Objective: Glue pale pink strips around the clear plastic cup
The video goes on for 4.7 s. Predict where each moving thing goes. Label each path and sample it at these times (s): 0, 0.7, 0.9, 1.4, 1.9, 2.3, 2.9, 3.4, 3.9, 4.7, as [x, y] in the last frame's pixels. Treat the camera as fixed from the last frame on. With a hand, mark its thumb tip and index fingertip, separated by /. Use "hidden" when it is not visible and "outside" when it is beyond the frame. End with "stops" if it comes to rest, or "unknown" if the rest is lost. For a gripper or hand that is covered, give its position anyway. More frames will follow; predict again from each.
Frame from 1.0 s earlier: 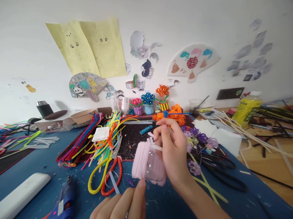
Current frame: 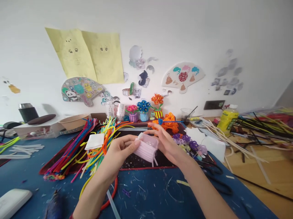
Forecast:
clear plastic cup covered with pale pink strips: [146, 148] [134, 150] [134, 152] [135, 153] [135, 155] [136, 155] [135, 155] [134, 155] [134, 155] [136, 156]
left hand: [144, 142]/[145, 144] [129, 135]/[128, 148] [131, 137]/[130, 149] [134, 140]/[133, 151] [136, 141]/[132, 152] [136, 141]/[133, 153] [135, 141]/[131, 152] [134, 140]/[129, 152] [134, 139]/[131, 152] [136, 142]/[135, 152]
right hand: [157, 127]/[148, 125] [136, 163]/[135, 135] [139, 151]/[135, 136] [138, 155]/[136, 137] [140, 158]/[136, 137] [141, 160]/[137, 137] [139, 152]/[137, 137] [139, 165]/[136, 139] [138, 168]/[136, 138] [139, 152]/[137, 139]

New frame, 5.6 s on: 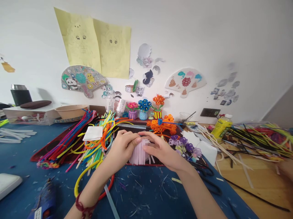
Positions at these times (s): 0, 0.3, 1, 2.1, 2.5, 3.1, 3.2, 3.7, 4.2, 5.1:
clear plastic cup covered with pale pink strips: [140, 151] [140, 152] [144, 144] stops
left hand: [141, 138]/[138, 149] [142, 139]/[139, 150] [145, 143]/[150, 134] [140, 144]/[149, 134] [140, 143]/[149, 136] [141, 144]/[148, 136] [141, 143]/[148, 135] [142, 138]/[142, 131] [141, 137]/[140, 132] [145, 139]/[144, 131]
right hand: [142, 148]/[139, 136] [143, 149]/[140, 135] [145, 146]/[146, 127] [145, 145]/[148, 126] [145, 144]/[149, 125] [145, 144]/[148, 126] [145, 144]/[149, 126] [148, 138]/[148, 126] [145, 150]/[146, 128] [143, 156]/[141, 133]

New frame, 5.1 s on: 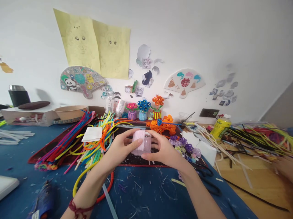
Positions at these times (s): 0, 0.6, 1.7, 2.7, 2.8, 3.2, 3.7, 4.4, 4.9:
clear plastic cup covered with pale pink strips: [142, 143] [143, 144] [144, 144] [145, 143] [146, 143] [149, 137] [151, 135] stops
left hand: [145, 140]/[143, 132] [143, 142]/[145, 133] [145, 153]/[145, 133] [146, 148]/[147, 133] [146, 153]/[146, 132] [145, 147]/[143, 129] [143, 141]/[144, 142] stops
right hand: [142, 157]/[141, 133] [142, 155]/[141, 132] [144, 155]/[141, 133] [147, 154]/[141, 133] [146, 154]/[142, 133] [148, 146]/[147, 126] [149, 139]/[149, 124] stops

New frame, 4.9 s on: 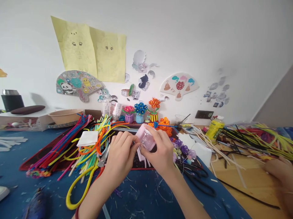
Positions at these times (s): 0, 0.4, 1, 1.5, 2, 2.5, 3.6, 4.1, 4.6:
clear plastic cup covered with pale pink strips: [146, 137] [147, 137] [150, 135] [150, 135] [153, 134] [152, 134] [146, 138] stops
left hand: [137, 143]/[137, 146] [136, 145]/[141, 140] [140, 149]/[146, 141] [141, 149]/[147, 138] [141, 150]/[149, 139] [143, 150]/[150, 136] [138, 143]/[138, 143] stops
right hand: [144, 142]/[145, 127] [145, 141]/[148, 126] [146, 138]/[151, 124] [146, 138]/[152, 124] [149, 137]/[156, 123] [148, 137]/[154, 124] [141, 141]/[147, 127] stops

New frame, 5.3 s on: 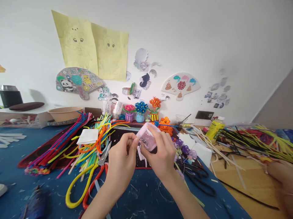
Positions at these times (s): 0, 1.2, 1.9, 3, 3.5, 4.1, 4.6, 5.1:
left hand: [138, 140]/[137, 145] [144, 142]/[141, 154] [144, 140]/[143, 153] [146, 141]/[142, 147] [143, 141]/[141, 149] [145, 141]/[140, 147] [146, 144]/[140, 150] [145, 141]/[146, 148]
right hand: [145, 140]/[149, 128] [145, 138]/[153, 126] [149, 137]/[157, 126] [150, 139]/[155, 127] [149, 138]/[157, 126] [146, 140]/[150, 129] [148, 140]/[152, 134] [148, 138]/[153, 132]

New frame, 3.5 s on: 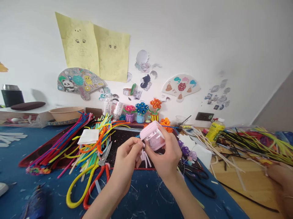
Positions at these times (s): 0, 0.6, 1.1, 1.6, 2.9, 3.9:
clear plastic cup covered with pale pink strips: [153, 136] [150, 137] [151, 136] [152, 135] [151, 135] [126, 141]
left hand: [143, 141]/[142, 149] [146, 141]/[141, 148] [147, 144]/[140, 150] [146, 142]/[147, 148] [135, 139]/[134, 145] [126, 143]/[124, 145]
right hand: [150, 139]/[158, 127] [147, 141]/[151, 130] [149, 140]/[153, 134] [149, 138]/[154, 133] [150, 139]/[153, 129] [151, 149]/[149, 150]

